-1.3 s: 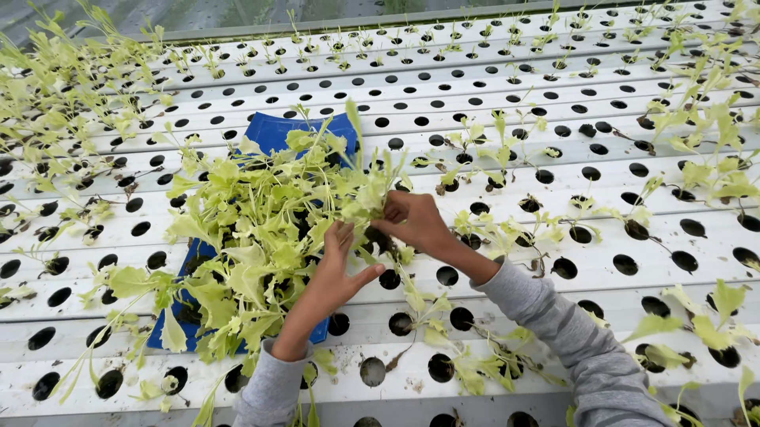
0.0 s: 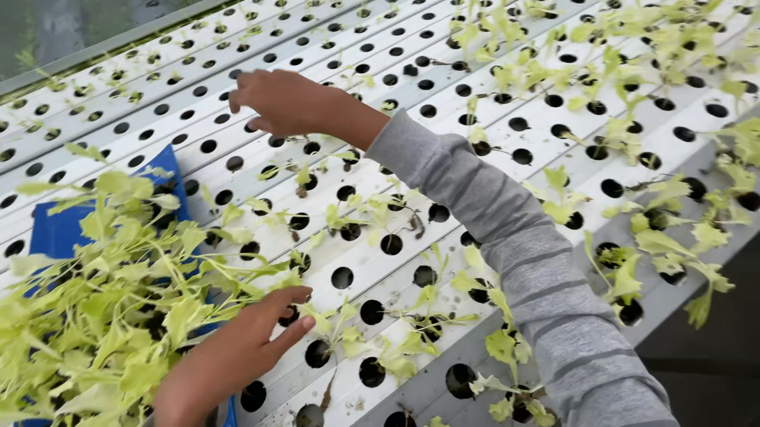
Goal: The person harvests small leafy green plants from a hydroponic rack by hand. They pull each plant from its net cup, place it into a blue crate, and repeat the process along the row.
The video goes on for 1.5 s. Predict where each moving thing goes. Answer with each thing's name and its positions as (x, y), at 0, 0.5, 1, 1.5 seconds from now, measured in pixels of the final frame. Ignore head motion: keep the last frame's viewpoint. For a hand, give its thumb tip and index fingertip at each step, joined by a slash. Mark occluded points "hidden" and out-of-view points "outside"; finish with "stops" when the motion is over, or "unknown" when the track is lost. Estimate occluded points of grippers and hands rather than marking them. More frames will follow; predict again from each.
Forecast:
small leafy green seedling: hidden (631, 129) (565, 110) (494, 84)
left hand: (313, 316)/(316, 296) (514, 193)/(505, 181) (513, 139)/(510, 129) (486, 109)/(478, 100)
right hand: (251, 127)/(236, 111) (623, 85)/(616, 73) (536, 122)/(535, 104) (504, 100)/(507, 93)

